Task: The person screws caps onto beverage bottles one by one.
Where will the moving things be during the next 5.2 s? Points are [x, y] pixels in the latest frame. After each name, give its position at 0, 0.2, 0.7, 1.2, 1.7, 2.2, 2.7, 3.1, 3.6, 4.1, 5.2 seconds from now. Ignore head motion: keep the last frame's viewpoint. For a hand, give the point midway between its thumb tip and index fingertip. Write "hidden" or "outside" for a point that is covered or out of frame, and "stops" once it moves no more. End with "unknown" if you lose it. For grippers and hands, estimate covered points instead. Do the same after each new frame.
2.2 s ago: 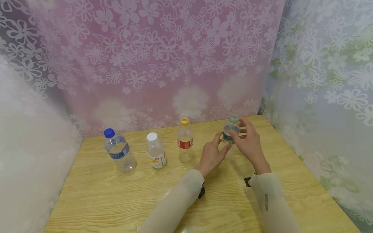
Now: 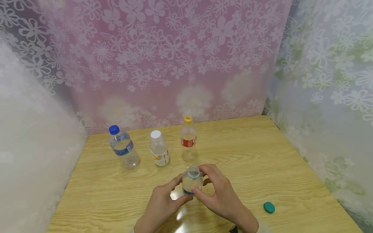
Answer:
teal bottle cap: [269, 207] [269, 207] [269, 207] [269, 207] [265, 204] [260, 200] [256, 196] [213, 163] [189, 169] stops
right hand: [197, 178] [196, 178] [215, 172] [258, 191] [261, 198] [266, 202] [252, 193] [214, 165] [191, 170] stops

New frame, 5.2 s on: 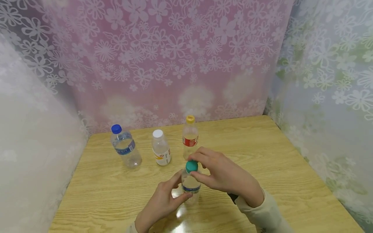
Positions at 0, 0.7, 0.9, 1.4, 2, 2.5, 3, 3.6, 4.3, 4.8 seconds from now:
small clear plastic bottle with dark blue label: [191, 182] [191, 183] [191, 183] [191, 182] [191, 181] [192, 181] [199, 174] [214, 161] [224, 148] [228, 143]
teal bottle cap: [192, 166] [192, 167] [192, 168] [192, 168] [192, 168] [193, 168] [200, 161] [218, 147] [228, 134] [233, 129]
left hand: [195, 181] [196, 183] [196, 182] [195, 181] [196, 182] [196, 181] [203, 175] [217, 161] [226, 149] [230, 143]
right hand: [193, 169] [194, 171] [193, 170] [194, 172] [193, 174] [195, 175] [204, 169] [220, 154] [231, 141] [235, 136]

